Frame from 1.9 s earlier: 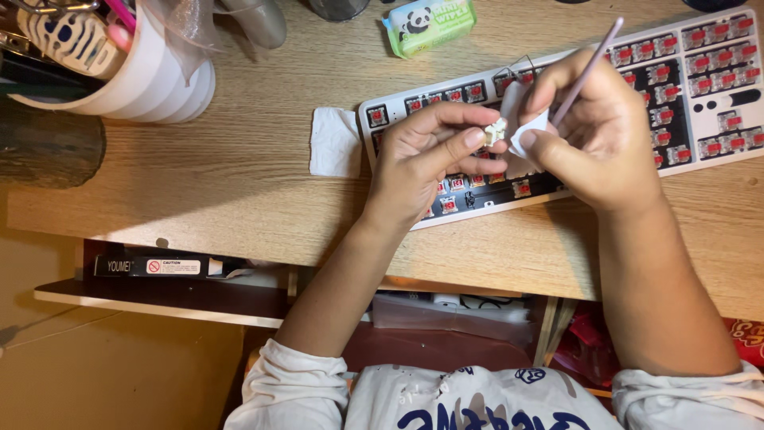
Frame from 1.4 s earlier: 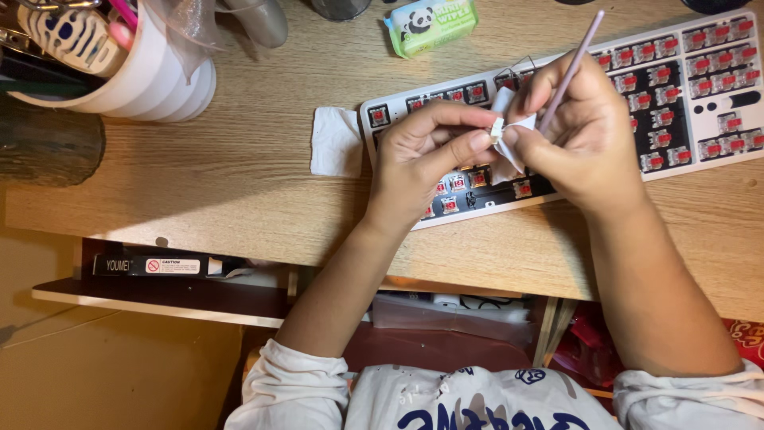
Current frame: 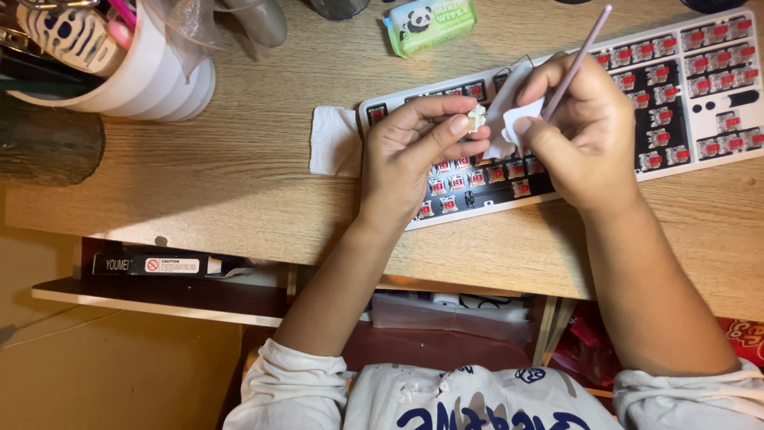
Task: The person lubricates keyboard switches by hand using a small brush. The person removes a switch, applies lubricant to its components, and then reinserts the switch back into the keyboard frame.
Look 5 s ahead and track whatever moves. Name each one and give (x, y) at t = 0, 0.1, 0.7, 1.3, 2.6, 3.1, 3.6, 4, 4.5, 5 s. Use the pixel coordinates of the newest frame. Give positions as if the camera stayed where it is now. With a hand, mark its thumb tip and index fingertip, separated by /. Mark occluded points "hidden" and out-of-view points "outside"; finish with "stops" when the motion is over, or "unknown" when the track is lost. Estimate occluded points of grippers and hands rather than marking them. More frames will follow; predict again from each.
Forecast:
small lilac-handled brush: (575, 66) (574, 67) (531, 92) (516, 74) (501, 79) (493, 92) (525, 89) (510, 105) (493, 118) (493, 120)
crumpled white wipe: (511, 117) (510, 117) (497, 95) (490, 121) (493, 108) (530, 117) (572, 127) (611, 136) stops
keyboard switch with red stem: (476, 118) (476, 118) (452, 98) (453, 115) (479, 117) (476, 110) (480, 117) hidden hidden hidden
left hand: (459, 121)/(470, 105) (460, 121)/(470, 105) (442, 105)/(453, 84) (448, 124)/(457, 99) (479, 124)/(483, 108) (470, 123)/(473, 100) (467, 125)/(476, 101) (467, 145)/(482, 127) (463, 138)/(468, 131) (452, 139)/(469, 132)
right hand: (518, 120)/(531, 106) (518, 117)/(528, 101) (517, 95)/(503, 99) (510, 130)/(523, 76) (512, 109)/(516, 77) (495, 114)/(498, 100) (508, 106)/(499, 93) (494, 119)/(484, 104) (488, 133)/(481, 117) (485, 140)/(487, 123)

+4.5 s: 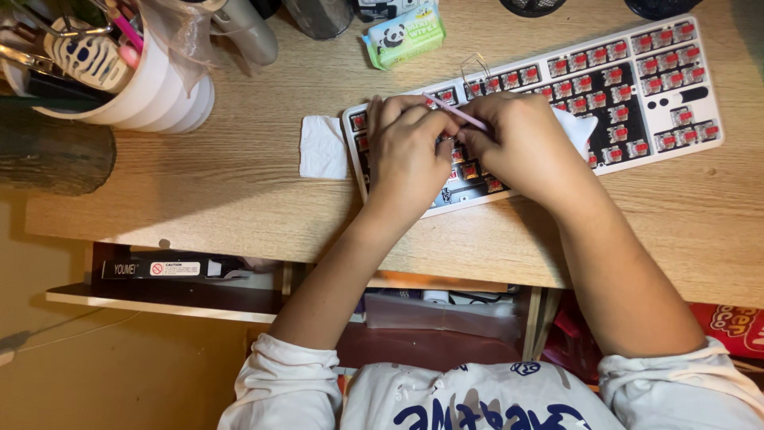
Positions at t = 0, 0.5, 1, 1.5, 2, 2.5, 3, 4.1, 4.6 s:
small lilac-handled brush: (472, 121) (472, 122) (469, 122) (464, 119) (506, 93) (505, 88) (493, 136) (475, 145) (469, 153)
black switch puller with wire loops: (480, 81) (480, 81) (480, 81) (480, 81) (480, 81) (486, 87) (479, 130) (467, 140) (464, 149)
left hand: (447, 140)/(450, 133) (436, 142)/(451, 134) (438, 141)/(449, 134) (439, 137)/(443, 119) (451, 136)/(461, 118) (461, 136)/(455, 116) (451, 146)/(447, 146) (437, 152)/(444, 141) (446, 158)/(441, 143)
right hand: (468, 134)/(461, 120) (466, 140)/(467, 125) (464, 142)/(463, 124) (466, 143)/(459, 121) (501, 121)/(518, 100) (484, 99)/(500, 93) (462, 157)/(465, 132) (468, 149)/(462, 129) (469, 158)/(461, 136)

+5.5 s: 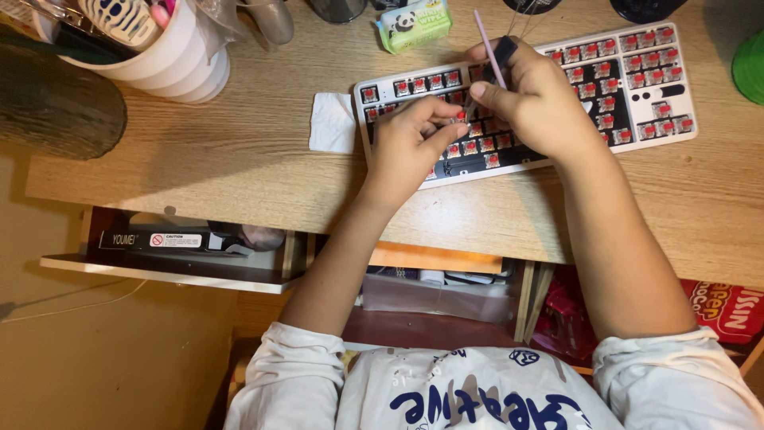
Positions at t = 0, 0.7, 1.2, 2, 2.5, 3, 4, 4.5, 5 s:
small lilac-handled brush: (497, 69) (511, 58) (562, 43) (561, 30) (547, 37) (529, 51) (532, 39) (539, 49) (547, 39)
keyboard switch with red stem: (461, 117) (461, 104) (453, 97) (456, 102) (453, 102) (446, 102) (447, 102) (446, 100) (446, 94)
black switch puller with wire loops: (503, 53) (503, 54) (491, 19) stops
left hand: (465, 127)/(456, 110) (450, 100)/(462, 91) (455, 106)/(459, 83) (460, 112)/(453, 84) (455, 109)/(449, 84) (448, 107)/(446, 78) (447, 114)/(443, 89) (447, 113)/(440, 87) (449, 106)/(449, 77)
right hand: (475, 89)/(475, 63) (513, 72)/(511, 65) (507, 54)/(515, 48) (491, 73)/(486, 69) (479, 82)/(478, 81) (468, 87)/(472, 84) (473, 76)/(479, 71) (477, 78)/(481, 77) (479, 77)/(483, 75)

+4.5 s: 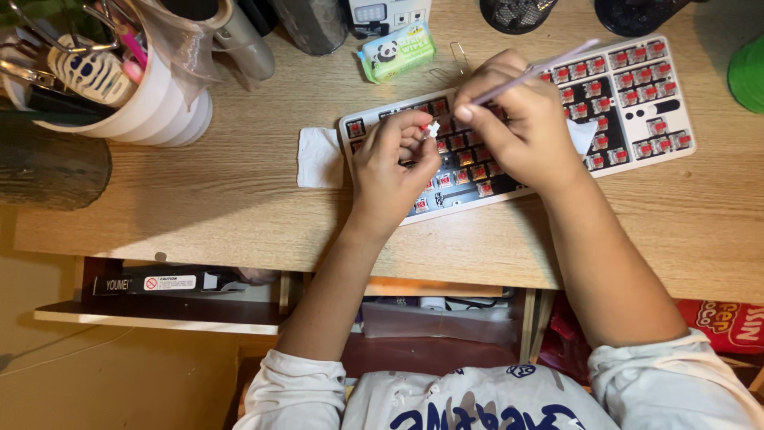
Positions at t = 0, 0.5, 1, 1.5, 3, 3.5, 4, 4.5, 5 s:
small lilac-handled brush: (519, 79) (526, 68) (530, 72) (506, 82) (505, 110) (505, 110) (493, 123) (504, 102) (486, 120)
keyboard switch with red stem: (431, 128) (430, 124) (441, 133) (434, 130) (440, 147) (442, 148) (442, 150) (446, 150) (449, 146)
left hand: (433, 140)/(424, 116) (434, 135)/(431, 108) (446, 142)/(439, 117) (440, 141)/(436, 114) (436, 153)/(439, 139) (434, 151)/(443, 137) (435, 153)/(442, 139) (443, 155)/(443, 141) (448, 158)/(443, 139)
right hand: (459, 109)/(463, 107) (461, 107)/(465, 104) (461, 117)/(461, 113) (464, 120)/(458, 114) (473, 133)/(472, 126) (475, 134)/(475, 126) (471, 148)/(471, 140) (488, 113)/(474, 110) (466, 139)/(457, 127)

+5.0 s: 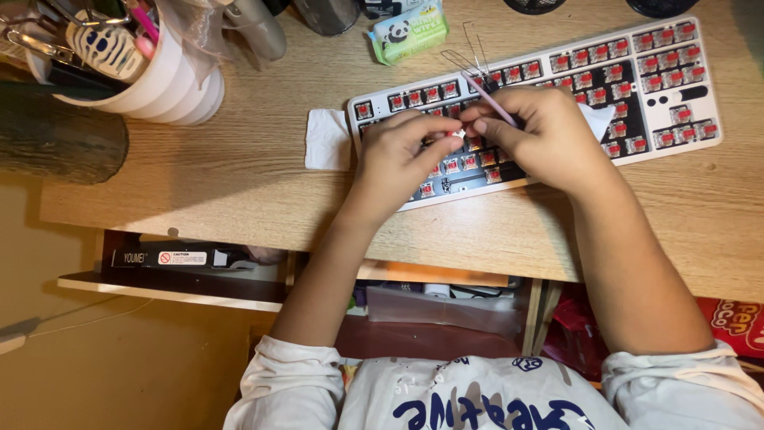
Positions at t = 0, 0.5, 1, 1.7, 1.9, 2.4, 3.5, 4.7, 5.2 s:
small lilac-handled brush: (498, 107) (490, 121) (484, 117) (498, 113) (496, 108) (487, 113) (503, 121) (500, 129) (496, 136)
black switch puller with wire loops: (487, 81) (487, 81) (487, 81) (481, 91) (486, 89) (474, 107) (486, 140) (461, 139) (458, 145)
left hand: (457, 146)/(453, 126) (467, 147)/(456, 138) (459, 143)/(456, 139) (466, 136)/(470, 119) (469, 134)/(472, 119) (467, 122)/(461, 117) (474, 140)/(475, 125) (454, 135)/(457, 118) (436, 162)/(437, 156)
right hand: (477, 126)/(468, 114) (476, 136)/(466, 122) (477, 139)/(470, 123) (504, 136)/(521, 121) (508, 126)/(518, 119) (466, 133)/(482, 130) (483, 139)/(485, 116) (466, 154)/(472, 136) (456, 160)/(463, 131)

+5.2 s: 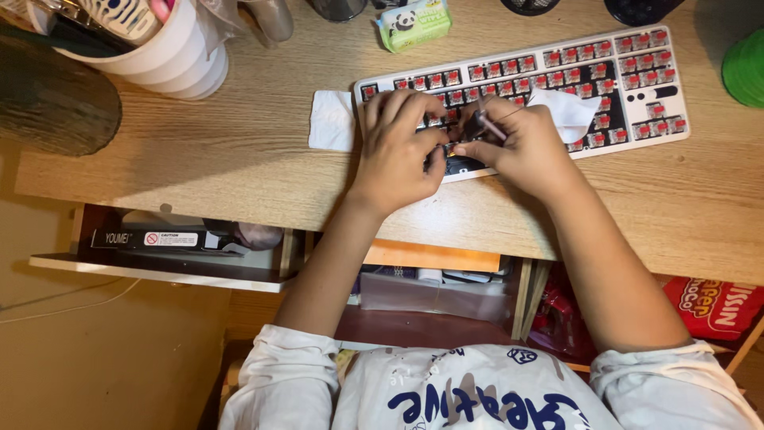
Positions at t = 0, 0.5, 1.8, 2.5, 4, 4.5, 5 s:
small lilac-handled brush: (495, 130) (488, 137) (494, 124) (469, 155) (484, 136) (479, 136) (466, 163)
black switch puller with wire loops: (474, 125) (464, 130) (476, 120) (470, 144) (478, 127) (476, 124) (462, 151)
right hand: (457, 152)/(465, 125) (452, 156)/(463, 133) (461, 146)/(473, 133) (460, 158)/(461, 143) (455, 153)/(460, 139) (457, 151)/(457, 135) (469, 165)/(458, 145)

